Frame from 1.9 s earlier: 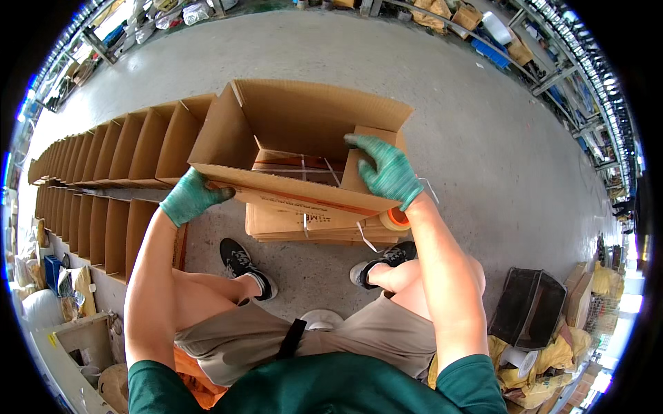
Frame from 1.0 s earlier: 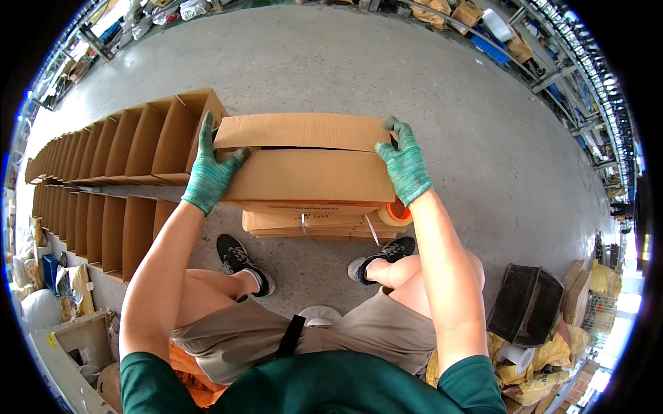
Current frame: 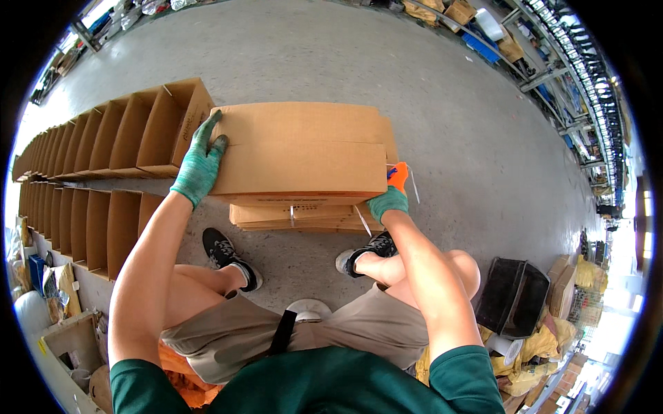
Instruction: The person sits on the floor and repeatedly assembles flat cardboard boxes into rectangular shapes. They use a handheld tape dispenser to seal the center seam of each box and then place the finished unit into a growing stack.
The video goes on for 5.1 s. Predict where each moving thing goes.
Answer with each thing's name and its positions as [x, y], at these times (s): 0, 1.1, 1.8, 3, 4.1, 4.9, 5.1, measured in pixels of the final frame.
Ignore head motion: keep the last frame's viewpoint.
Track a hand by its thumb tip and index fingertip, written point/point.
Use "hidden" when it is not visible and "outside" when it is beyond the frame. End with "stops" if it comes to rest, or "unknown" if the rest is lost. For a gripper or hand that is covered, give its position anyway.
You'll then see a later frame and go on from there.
brown cardboard box: [298, 151] [284, 154] [284, 154] [295, 150] [303, 153] [292, 153] [295, 153]
blue and orange tape dispenser: [397, 178] [341, 129] [326, 127] [400, 136] [392, 177] [386, 184] [386, 184]
left hand: [224, 140]/[219, 115] [273, 128]/[290, 149] [188, 127]/[189, 127] [223, 132]/[232, 118] [239, 138]/[227, 116] [247, 142]/[229, 114] [236, 138]/[220, 121]
right hand: [371, 187]/[379, 175] [368, 114]/[369, 125] [351, 130]/[358, 129] [421, 137]/[420, 125] [398, 183]/[401, 176] [278, 105]/[287, 90] [258, 122]/[270, 93]

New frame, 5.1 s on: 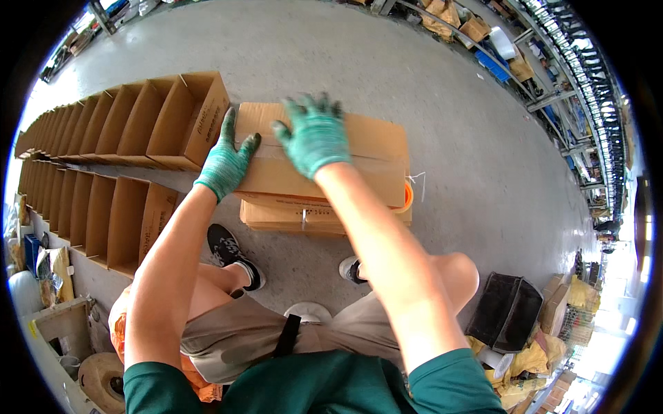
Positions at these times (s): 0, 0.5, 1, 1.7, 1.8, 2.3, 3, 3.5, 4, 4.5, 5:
brown cardboard box: [319, 157] [313, 153] [185, 138] [173, 236] [172, 237] [173, 236] [126, 221] [135, 220] stops
blue and orange tape dispenser: [407, 195] [407, 195] [407, 195] [407, 195] [407, 195] [407, 195] [407, 195] [387, 175] [391, 180] [408, 165] [451, 149]
white plastic strap: [304, 217] [304, 217] [304, 217] [304, 217] [304, 217] [304, 217] [304, 217] [304, 217] [329, 172] [322, 172] [322, 174]
row of open cardboard boxes: [85, 207] [85, 207] [85, 207] [85, 207] [85, 207] [66, 228] [59, 204] [70, 200] stops
left hand: [255, 136]/[238, 117] [202, 104]/[241, 110] [115, 137]/[129, 142] [162, 280]/[166, 279] [163, 280]/[163, 282] [221, 246]/[225, 242] [165, 235]/[165, 230] [195, 160]/[202, 156] [305, 178]/[290, 167] [295, 171]/[285, 172] [299, 170]/[294, 170]
right hand: [279, 123]/[292, 95] [434, 111]/[409, 107] [356, 135]/[356, 83] [384, 147]/[374, 129] [381, 152]/[371, 134] [369, 164]/[362, 150] [352, 171]/[345, 160] [379, 187]/[385, 160] [373, 202]/[372, 184] [418, 159]/[415, 149] [493, 155]/[474, 125]

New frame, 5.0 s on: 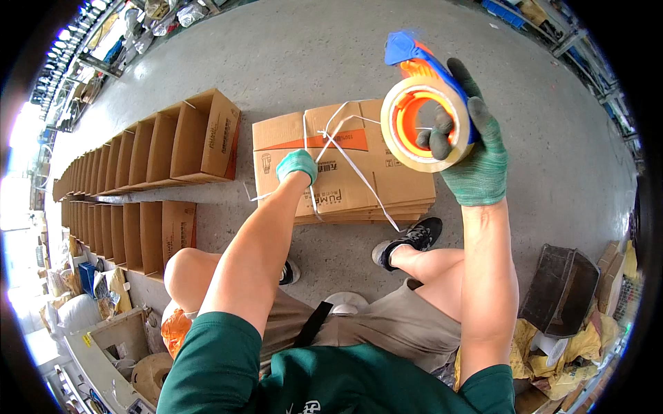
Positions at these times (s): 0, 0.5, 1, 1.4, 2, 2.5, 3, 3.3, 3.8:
blue and orange tape dispenser: [425, 106] [361, 126] [296, 146] [346, 148] [412, 126] [471, 111] [511, 105] [503, 107] [510, 130]
white plastic strap: [310, 166] [311, 172] [306, 170] [299, 217] [329, 257] stops
knotted white plastic strap: [347, 157] [347, 157] [347, 157] [347, 157] [358, 157] [388, 141] [498, 230] hidden hidden
left hand: [308, 163]/[305, 164] [311, 165]/[315, 164] [313, 165]/[321, 166] [327, 187]/[336, 189] [337, 151]/[338, 139] [361, 125]/[357, 130] [448, 211]/[448, 208] [427, 233]/[428, 227] [443, 353]/[453, 340]
right hand: [479, 100]/[452, 69] [362, 150]/[374, 109] [320, 153]/[312, 146] [361, 161]/[355, 141] [413, 146]/[417, 109] [460, 126]/[467, 97] [496, 101]/[510, 88] [494, 107]/[507, 91] [511, 121]/[519, 104]

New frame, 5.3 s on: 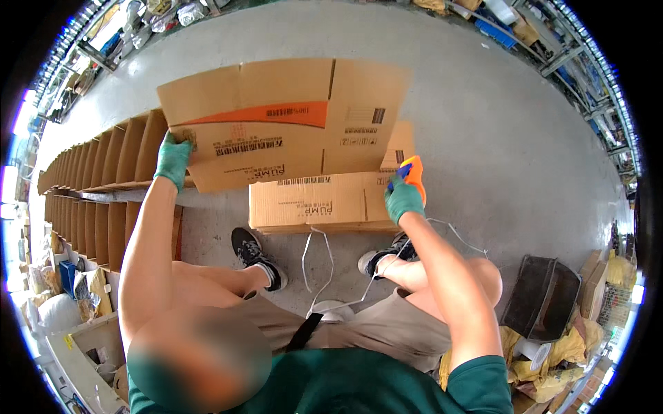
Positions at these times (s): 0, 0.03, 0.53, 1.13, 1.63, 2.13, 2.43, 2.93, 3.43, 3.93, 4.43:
brown cardboard box: [285, 124] [293, 120] [288, 139] [295, 140] [311, 144] [310, 156] [307, 157] [314, 156] [309, 155] [288, 159] [288, 159]
blue and orange tape dispenser: [410, 178] [416, 180] [394, 199] [394, 199] [394, 199] [394, 199] [394, 199] [414, 179] [353, 98] [334, 130] [341, 129]
left hand: [194, 142]/[192, 128] [192, 142]/[191, 127] [188, 162]/[186, 149] [234, 205]/[234, 176] [235, 154]/[237, 148] [244, 148]/[227, 122] [233, 145]/[230, 127] [235, 146]/[231, 125] [238, 149]/[233, 126] [246, 135]/[239, 113] [271, 120]/[311, 138]
right hand: [386, 182]/[391, 178] [387, 181]/[391, 180] [378, 121]/[376, 82] [372, 138]/[347, 124] [396, 113]/[395, 102] [369, 136]/[379, 114] [361, 140]/[370, 112] [387, 193]/[386, 186] [393, 85]/[384, 73] [357, 122]/[360, 120] [365, 120]/[370, 127]

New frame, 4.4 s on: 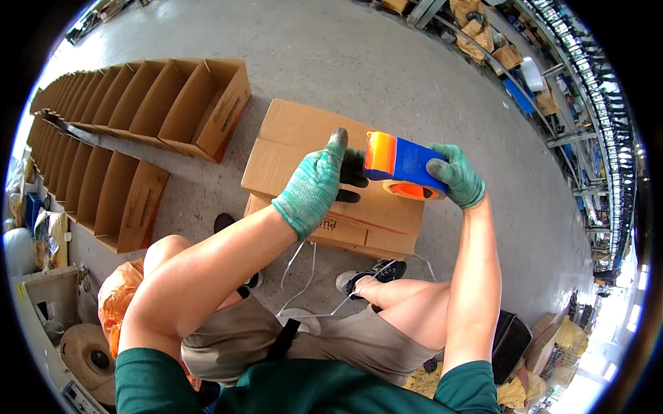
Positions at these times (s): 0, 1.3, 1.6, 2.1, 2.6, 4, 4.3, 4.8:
brown cardboard box: [337, 171] [337, 171] [332, 168] [335, 170] [357, 172] [338, 171] [346, 173] [426, 158]
blue and orange tape dispenser: [405, 166] [369, 158] [372, 159] [397, 168] [467, 207] [412, 213] stops
left hand: [345, 128]/[364, 158] [233, 125]/[239, 132] [255, 144]/[250, 145] [274, 127]/[283, 116] [285, 141]/[279, 115] [275, 130]/[270, 116] [264, 117]/[272, 136] [208, 94]/[230, 71]
right hand: [428, 165]/[419, 168] [384, 164]/[394, 161] [378, 161]/[389, 155] [417, 172]/[412, 154] [477, 210]/[478, 196] [360, 140]/[376, 120] [429, 150]/[419, 146] [501, 165]/[451, 154]

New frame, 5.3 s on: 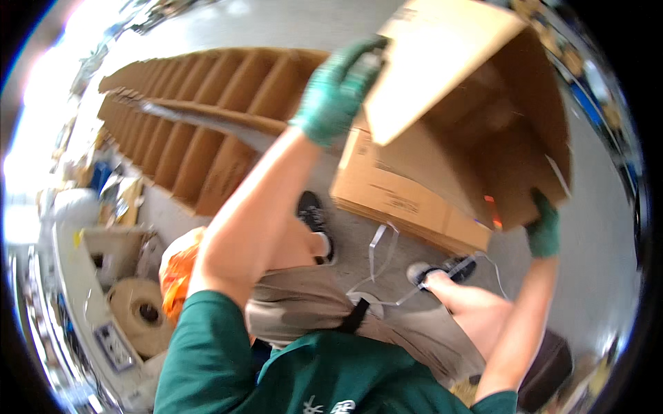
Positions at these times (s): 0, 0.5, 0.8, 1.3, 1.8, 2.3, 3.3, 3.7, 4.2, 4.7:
brown cardboard box: [466, 114] [395, 74] [76, 283] [235, 198] [237, 189] [226, 184] [248, 146] stops
brown cardboard box: [399, 197] [399, 197] [399, 197] [399, 197] [399, 197] [399, 197] [399, 197] [434, 178] [448, 170] [438, 117]
blue and orange tape dispenser: [493, 212] [493, 212] [493, 212] [493, 212] [493, 212] [493, 212] [495, 198] [493, 200] [492, 197] [484, 227]
row of open cardboard boxes: [155, 150] [155, 150] [155, 150] [155, 150] [155, 150] [124, 146] [161, 122] stops
left hand: [392, 68]/[387, 45] [233, 208]/[221, 16] [152, 133]/[147, 108] [221, 239]/[227, 237] [232, 247]/[242, 244] [281, 191]/[275, 185] [324, 131]/[330, 129] [350, 149]/[348, 147] [356, 123]/[353, 115] [302, 98]/[304, 87]
right hand: [535, 201]/[535, 185] [535, 137]/[538, 120] [474, 110]/[480, 82] [508, 137]/[496, 107] [467, 162]/[459, 151] [451, 164]/[448, 159] [475, 216]/[486, 191] [474, 206]/[484, 199] [474, 201]/[476, 201] [490, 174]/[499, 154]

